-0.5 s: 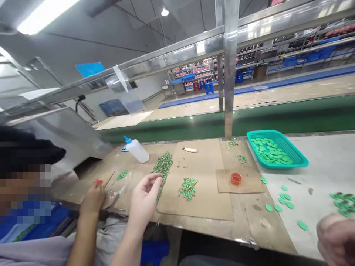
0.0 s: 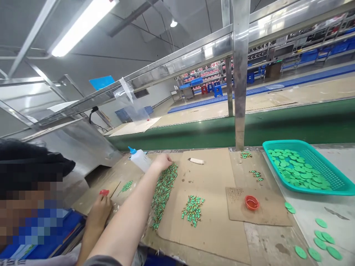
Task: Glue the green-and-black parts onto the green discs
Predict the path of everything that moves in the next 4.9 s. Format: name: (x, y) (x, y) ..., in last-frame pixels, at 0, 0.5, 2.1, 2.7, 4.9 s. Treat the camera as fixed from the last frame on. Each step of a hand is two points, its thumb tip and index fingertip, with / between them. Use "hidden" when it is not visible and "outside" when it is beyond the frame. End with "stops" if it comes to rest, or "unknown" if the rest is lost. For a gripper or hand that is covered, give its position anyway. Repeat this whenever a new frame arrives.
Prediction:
wooden stick with needle tip: hidden hidden (273, 251) (330, 208) (292, 207)
green disc: (300, 252) (300, 252) (273, 241) (267, 235) (267, 235)
left hand: (176, 154)/(172, 153) (198, 184)/(193, 183) (239, 253)/(241, 250) (264, 261)/(273, 263) unknown

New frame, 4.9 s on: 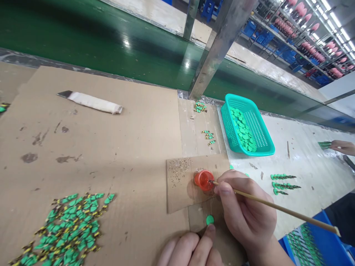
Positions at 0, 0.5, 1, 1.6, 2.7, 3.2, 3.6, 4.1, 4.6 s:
wooden stick with needle tip: (275, 206) outside outside outside (285, 212) (273, 204) outside outside outside
right hand: (219, 187)/(217, 195) (255, 248)/(250, 246) (241, 248)/(235, 250) (235, 241)/(231, 245) (221, 188)/(222, 198) (218, 185)/(218, 195) (252, 239)/(248, 240) (240, 249)/(231, 252) (238, 243)/(228, 249)

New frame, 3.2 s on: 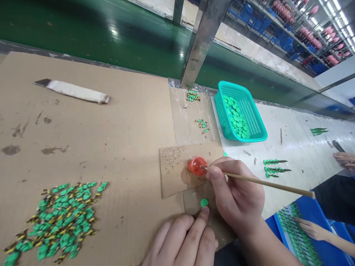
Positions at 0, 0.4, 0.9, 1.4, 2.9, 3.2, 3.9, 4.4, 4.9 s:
wooden stick with needle tip: (260, 183) (263, 238) (248, 247) (248, 246) (231, 219) (268, 233) (264, 201) (266, 202) (266, 205)
small green-and-black part: hidden hidden hidden hidden outside (207, 241) (208, 207) stops
right hand: (209, 169)/(209, 178) (240, 215)/(235, 215) (230, 225)/(221, 228) (228, 221)/(219, 226) (230, 216)/(221, 216) (267, 225)/(257, 225) (253, 207)/(257, 206) (256, 207)/(260, 210) (258, 210)/(258, 217)

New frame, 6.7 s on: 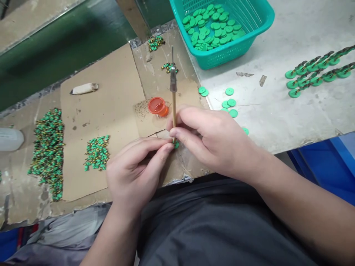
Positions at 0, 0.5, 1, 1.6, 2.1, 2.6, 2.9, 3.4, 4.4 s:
wooden stick with needle tip: (174, 100) (179, 101) (176, 96) (180, 99) (177, 110) (161, 117) (190, 106) (186, 103) (176, 131)
right hand: (175, 127)/(178, 139) (180, 128)/(176, 140) (175, 127)/(181, 136) (169, 126)/(177, 134) (167, 131)/(169, 135) (166, 134)/(160, 140) (172, 126)/(173, 135) (170, 124)/(178, 136) (168, 143)/(174, 154)

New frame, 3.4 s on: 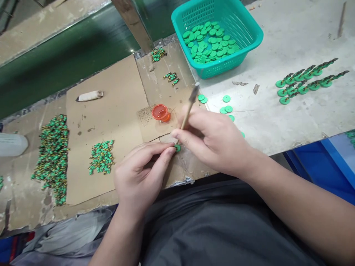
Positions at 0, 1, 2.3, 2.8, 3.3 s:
wooden stick with needle tip: (188, 111) (180, 136) (234, 169) outside outside
green disc: (177, 148) hidden (186, 175) (327, 88) (353, 84)
small green-and-black part: (176, 146) hidden (178, 170) (353, 73) outside
left hand: (171, 149)/(174, 148) (171, 150)/(175, 153) (177, 162)/(181, 164) (332, 79)/(325, 88) (298, 154)/(280, 163)
right hand: (174, 130)/(181, 140) (172, 146)/(178, 156) (214, 177)/(216, 186) (338, 186)/(331, 197) outside/(338, 201)

